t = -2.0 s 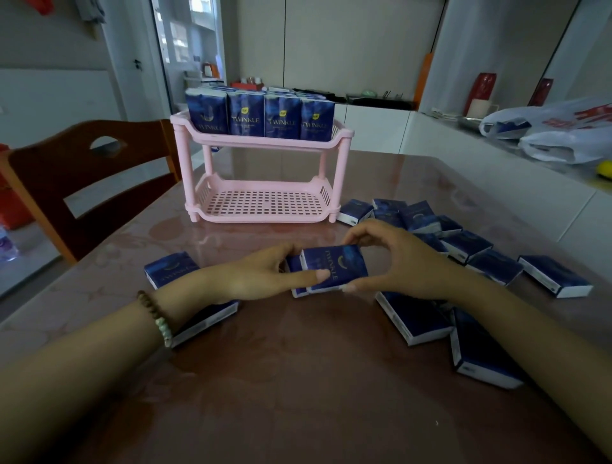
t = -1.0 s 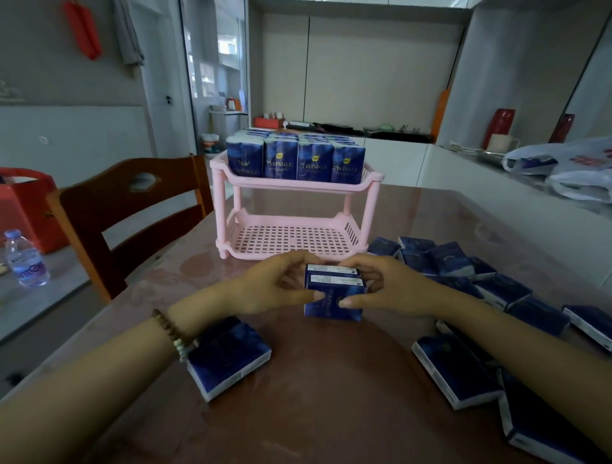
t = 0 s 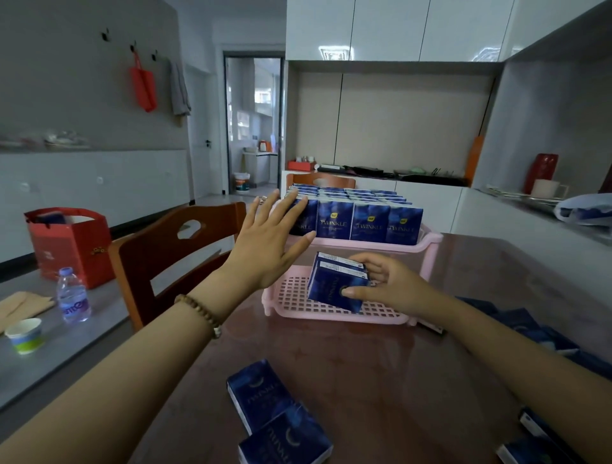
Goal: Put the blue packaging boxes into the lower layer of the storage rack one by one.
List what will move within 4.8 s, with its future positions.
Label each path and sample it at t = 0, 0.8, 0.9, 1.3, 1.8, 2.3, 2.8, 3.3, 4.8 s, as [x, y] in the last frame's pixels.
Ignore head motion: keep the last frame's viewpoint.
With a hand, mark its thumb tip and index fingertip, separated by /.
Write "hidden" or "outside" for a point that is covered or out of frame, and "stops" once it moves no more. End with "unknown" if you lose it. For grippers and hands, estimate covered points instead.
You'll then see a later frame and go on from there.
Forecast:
pair of blue boxes: [338, 282] [323, 284] [315, 275] [300, 274] [298, 273] [299, 273] [301, 267] stops
blue Twinkle box: [260, 393] [260, 393] [260, 393] [260, 393] [260, 393] [260, 393] [260, 393] [259, 397] [330, 300]
blue Twinkle box: [286, 441] [286, 441] [286, 441] [286, 441] [286, 441] [286, 441] [286, 441] [294, 445] [327, 319]
left hand: [311, 233]/[304, 194] [270, 284]/[270, 271] [273, 289]/[277, 276] [276, 290]/[275, 273] [277, 290]/[276, 274] [278, 290]/[275, 275] [264, 327]/[243, 310] [266, 405]/[266, 379] [273, 276]/[253, 266]
right hand: [342, 293]/[340, 266] [327, 292]/[330, 270] [320, 283]/[322, 262] [304, 280]/[306, 260] [303, 280]/[304, 257] [308, 275]/[312, 252] [306, 366]/[305, 349] [298, 457]/[298, 418] [334, 330]/[336, 301]

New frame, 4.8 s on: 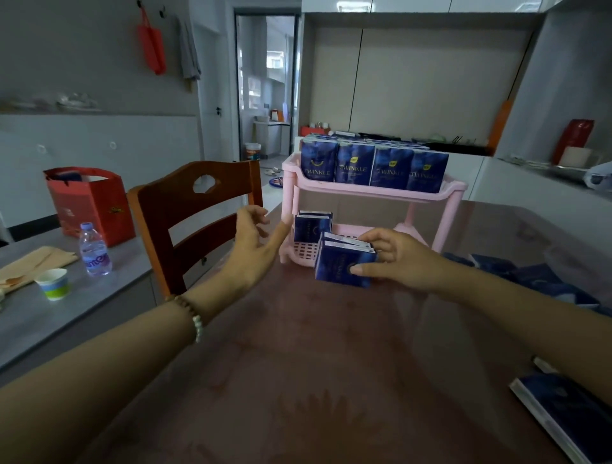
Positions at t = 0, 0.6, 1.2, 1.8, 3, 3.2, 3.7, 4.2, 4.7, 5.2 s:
blue Twinkle box: [348, 242] [317, 219] [314, 223] hidden [314, 223] stops
blue Twinkle box: [343, 263] [315, 234] [313, 239] [314, 232] stops
blue Twinkle box: hidden hidden hidden hidden [506, 347] [484, 331] [491, 290] [379, 259] [374, 283] [363, 239]
blue Twinkle box: hidden hidden hidden hidden [576, 381] [576, 374] [536, 283] [393, 294] [376, 310] [358, 259]
left hand: [291, 217]/[270, 210] [288, 238]/[289, 231] [294, 242]/[291, 236] [361, 233]/[345, 208] [523, 358]/[504, 319] [498, 336]/[477, 301] [512, 262]/[510, 272] [406, 278]/[384, 241] [360, 307]/[372, 271] [311, 233]/[277, 202]
right hand: [350, 272]/[352, 246] [319, 239]/[325, 221] [316, 243]/[325, 220] [428, 280]/[411, 260] [590, 395]/[561, 352] [576, 389]/[564, 376] [562, 311]/[527, 289] [394, 296]/[393, 257] [377, 313]/[375, 273] [364, 263]/[368, 238]

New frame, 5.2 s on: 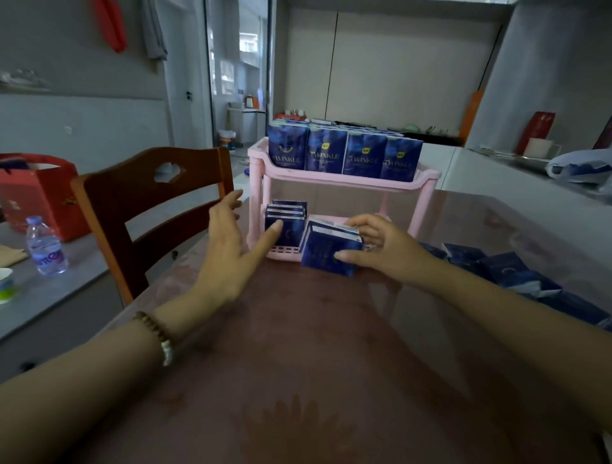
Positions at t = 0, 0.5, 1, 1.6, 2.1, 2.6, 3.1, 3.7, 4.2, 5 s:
blue Twinkle box: [336, 231] [291, 219] [286, 224] stops
blue Twinkle box: [331, 252] [290, 236] [284, 238] stops
blue Twinkle box: outside outside outside outside outside outside outside [608, 462] [539, 380] [311, 258]
blue Twinkle box: outside outside outside outside outside outside outside outside outside [359, 245]
left hand: [279, 224]/[243, 191] [276, 243]/[259, 212] [278, 244]/[258, 211] [280, 247]/[254, 211] [310, 280]/[262, 239] [496, 346]/[432, 295] outside outside [560, 368]/[568, 365] [324, 253]/[324, 242]
right hand: [336, 256]/[341, 229] [295, 239]/[300, 218] [279, 240]/[285, 210] [286, 241]/[293, 206] [390, 291]/[377, 241] [605, 374]/[555, 316] outside outside outside [373, 255]/[365, 248]

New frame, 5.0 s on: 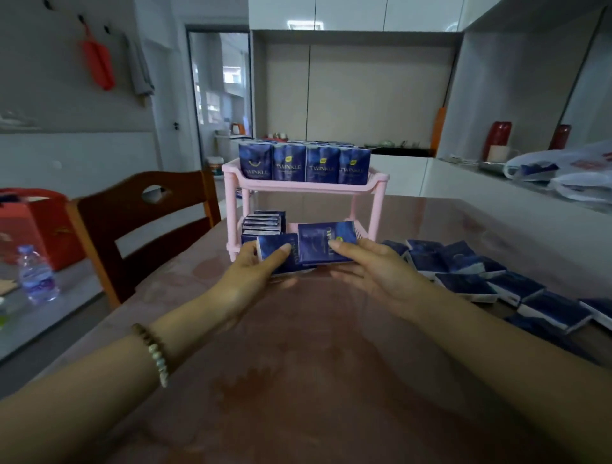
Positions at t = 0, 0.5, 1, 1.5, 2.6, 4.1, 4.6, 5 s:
blue Twinkle box: [280, 254] [288, 295] [304, 275] [307, 222] [298, 216] stops
blue Twinkle box: [327, 243] [307, 280] [310, 295] [315, 236] [298, 227] stops
blue Twinkle box: [467, 287] [467, 287] [467, 287] [467, 287] [467, 287] [467, 287] [472, 293] [457, 298]
blue Twinkle box: [550, 337] [550, 337] [550, 337] [550, 337] [550, 337] [550, 337] [576, 356] [550, 320]
left hand: [288, 246]/[290, 238] [298, 267]/[308, 272] [301, 301]/[300, 270] [261, 232]/[203, 190] [259, 231]/[241, 221] [451, 288]/[426, 270] [478, 294]/[448, 291] [458, 290]/[453, 295]
right hand: [329, 244]/[325, 240] [301, 265]/[300, 252] [313, 303]/[303, 273] [318, 234]/[317, 219] [297, 227]/[303, 203] [526, 322]/[512, 296] [543, 349]/[522, 321] [530, 304]/[514, 292]

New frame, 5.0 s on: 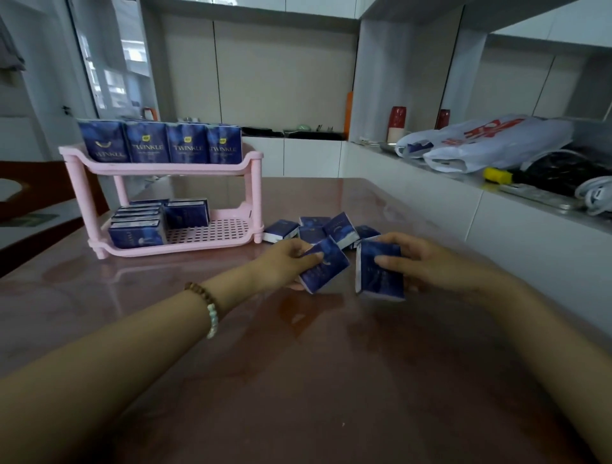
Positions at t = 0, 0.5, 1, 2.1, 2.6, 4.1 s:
blue Twinkle box: [322, 264] [253, 257] hidden [188, 210] [183, 209] [183, 209]
blue Twinkle box: [380, 271] [267, 232] [198, 222] [191, 223] [182, 223] [182, 216]
blue Twinkle box: [340, 231] [340, 231] [340, 231] [340, 231] [340, 231] [359, 222]
left hand: [324, 257]/[322, 262] [258, 220]/[273, 232] [159, 202]/[173, 206] [149, 235]/[150, 212] [150, 235]/[150, 210] [329, 254]/[315, 229]
right hand: [375, 261]/[366, 252] [272, 218]/[285, 209] [198, 227]/[202, 214] [195, 224]/[197, 212] [188, 225]/[199, 203] [353, 212]/[363, 215]

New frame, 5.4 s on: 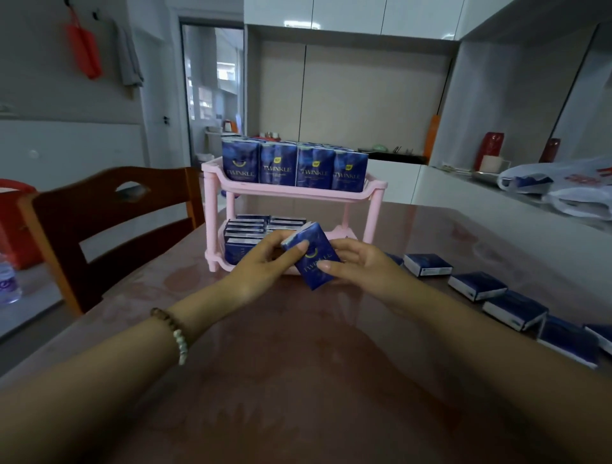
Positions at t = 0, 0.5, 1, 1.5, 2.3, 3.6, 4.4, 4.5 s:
blue Twinkle box: [315, 256] [296, 247] [290, 255] stops
blue Twinkle box: [427, 264] [427, 264] [427, 264] [427, 264] [427, 264] [391, 321] [378, 279] [375, 275]
blue Twinkle box: [477, 285] [477, 285] [477, 285] [477, 285] [477, 285] [450, 337] [416, 301] [409, 303]
blue Twinkle box: [384, 260] [384, 260] [384, 260] hidden hidden [304, 321] [340, 335] [340, 335]
left hand: [305, 244]/[309, 243] [263, 267]/[256, 233] [264, 267]/[265, 233] [284, 265]/[286, 237] [440, 262]/[426, 243] [406, 339]/[380, 322] [390, 260]/[395, 280] [396, 274]/[394, 285]
right hand: [319, 264]/[318, 246] [301, 249]/[302, 225] [291, 255]/[290, 231] [312, 250]/[306, 233] [489, 291]/[477, 271] [447, 358]/[440, 312] [411, 300]/[415, 269] [404, 302]/[408, 269]

